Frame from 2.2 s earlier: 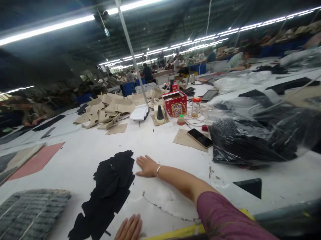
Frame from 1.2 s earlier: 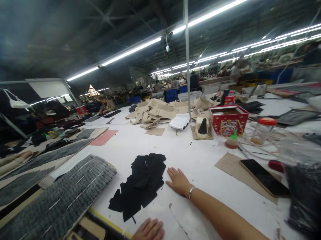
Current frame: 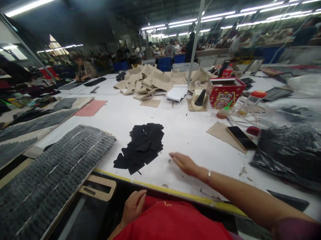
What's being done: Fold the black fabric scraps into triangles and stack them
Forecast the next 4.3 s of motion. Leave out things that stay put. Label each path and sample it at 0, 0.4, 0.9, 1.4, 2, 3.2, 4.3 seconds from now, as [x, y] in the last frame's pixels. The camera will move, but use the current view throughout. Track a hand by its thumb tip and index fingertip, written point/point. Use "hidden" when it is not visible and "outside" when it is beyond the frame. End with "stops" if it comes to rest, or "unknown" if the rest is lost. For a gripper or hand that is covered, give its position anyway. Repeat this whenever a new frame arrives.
left hand: [145, 196]/[148, 192] [152, 168]/[155, 164] [157, 154]/[159, 153] [155, 144]/[156, 144] [153, 141]/[154, 137] [140, 181]/[141, 172] [184, 167]/[181, 155]
right hand: [172, 164]/[168, 159] [164, 150]/[166, 141] [165, 147]/[166, 139] [165, 140]/[165, 133] [161, 150]/[160, 140] [159, 187]/[159, 178] [205, 163]/[208, 153]

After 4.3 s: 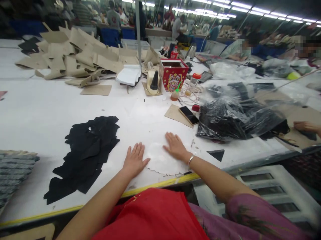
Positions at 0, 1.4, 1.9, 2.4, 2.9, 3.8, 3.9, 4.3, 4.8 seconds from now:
black fabric scrap: hidden hidden hidden hidden hidden [110, 155] [117, 161] [121, 165] [120, 164]
left hand: [149, 159]/[144, 146] [191, 160]/[192, 154] [191, 170]/[193, 160] [177, 149]/[184, 143] [132, 191]/[133, 185] [86, 165]/[84, 157] [87, 168]/[87, 166] [115, 179]/[116, 166] [118, 190]/[115, 174]
right hand: [166, 148]/[168, 137] [198, 123]/[191, 120] [177, 133]/[175, 127] [159, 135]/[158, 123] [162, 134]/[164, 128] [109, 153]/[112, 156] [114, 156]/[118, 161] [128, 162]/[135, 168] [108, 173]/[110, 180]

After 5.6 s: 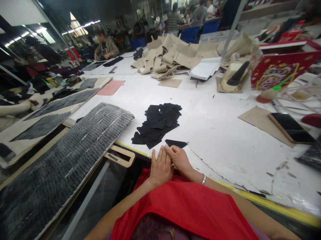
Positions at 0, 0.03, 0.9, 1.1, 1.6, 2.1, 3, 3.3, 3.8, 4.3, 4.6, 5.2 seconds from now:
black fabric scrap: [176, 144] [176, 144] [176, 144] [176, 144] [176, 144] [176, 144] [176, 144] [176, 144] [176, 144] [172, 155] stops
left hand: [173, 163]/[170, 149] [173, 164]/[170, 149] [177, 168]/[172, 152] [178, 169]/[174, 152] [181, 171]/[177, 154] [204, 181]/[205, 162] [255, 212]/[272, 199] [224, 171]/[230, 160] [168, 151]/[171, 145] [166, 160]/[169, 156] [166, 159]/[169, 155] [167, 160]/[167, 152]
right hand: [165, 146]/[169, 155] [166, 147]/[169, 156] [170, 150]/[170, 158] [172, 149]/[170, 156] [175, 151]/[175, 160] [201, 175]/[199, 160] [221, 192]/[220, 173] [222, 196]/[225, 171] [192, 144]/[189, 140] [172, 151]/[173, 148] [169, 150]/[171, 149] [171, 151]/[168, 149]

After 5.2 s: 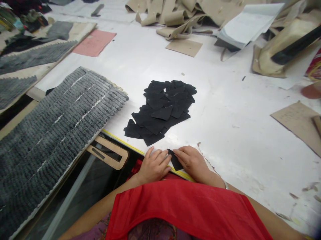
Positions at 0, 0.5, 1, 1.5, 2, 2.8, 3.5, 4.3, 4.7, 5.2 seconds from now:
black fabric scrap: [176, 160] [175, 160] [174, 160] [174, 162] [174, 162] [177, 163] [182, 164] [181, 162] stops
left hand: [170, 167]/[171, 157] [162, 159]/[164, 156] [161, 162]/[164, 154] [167, 160]/[170, 152] [167, 161]/[169, 151] [171, 163]/[173, 152] [181, 174]/[182, 159] [190, 182]/[189, 164] [190, 184]/[191, 164] [190, 185]/[189, 164]
right hand: [178, 156]/[174, 152] [178, 158]/[174, 152] [178, 157]/[173, 152] [177, 160]/[172, 153] [177, 160]/[172, 153] [188, 166]/[181, 159] [196, 171]/[189, 164] [208, 174]/[201, 169] [200, 179]/[194, 168] [199, 178]/[193, 169]

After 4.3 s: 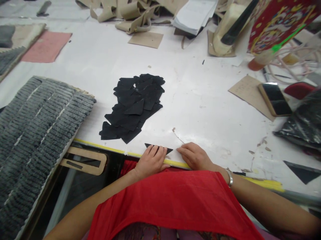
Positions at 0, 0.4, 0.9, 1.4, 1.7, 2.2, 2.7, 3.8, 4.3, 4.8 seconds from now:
black fabric scrap: [160, 149] [160, 149] [159, 149] [162, 146] [194, 114] [197, 114] [211, 111] stops
black fabric scrap: hidden hidden hidden hidden hidden hidden [136, 99] [169, 118] [167, 119] [166, 120]
left hand: [169, 165]/[166, 149] [170, 166]/[167, 149] [170, 167]/[166, 149] [162, 159]/[160, 146] [150, 147]/[152, 138] [193, 127]/[196, 117] [156, 108]/[154, 100] [164, 123]/[165, 117] [164, 123]/[164, 117] [163, 122]/[160, 115]
right hand: [182, 154]/[177, 151] [177, 159]/[172, 152] [176, 159]/[170, 152] [175, 147]/[176, 147] [208, 120]/[208, 114] [217, 124]/[207, 118] [231, 110]/[225, 103] [167, 112]/[170, 113] [168, 114]/[165, 114] [168, 118]/[164, 116]

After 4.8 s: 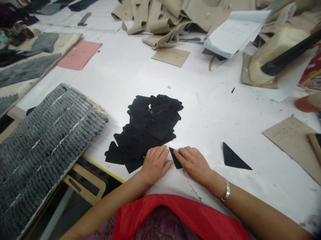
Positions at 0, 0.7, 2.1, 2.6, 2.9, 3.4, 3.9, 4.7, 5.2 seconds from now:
black fabric scrap: [176, 159] [178, 160] [185, 163] [185, 161] [184, 160] [183, 160] [183, 160] [182, 159] [183, 163]
left hand: [172, 161]/[170, 151] [174, 162]/[175, 153] [186, 173]/[184, 155] [190, 177]/[188, 159] [193, 179]/[191, 160] [194, 183]/[191, 162] [193, 185]/[193, 163] [191, 184]/[188, 162] [186, 179]/[184, 157]
right hand: [179, 158]/[174, 152] [181, 158]/[176, 152] [198, 170]/[192, 163] [200, 173]/[193, 166] [201, 174]/[194, 168] [202, 175]/[196, 168] [205, 177]/[197, 169] [198, 178]/[192, 166] [198, 169]/[196, 165]

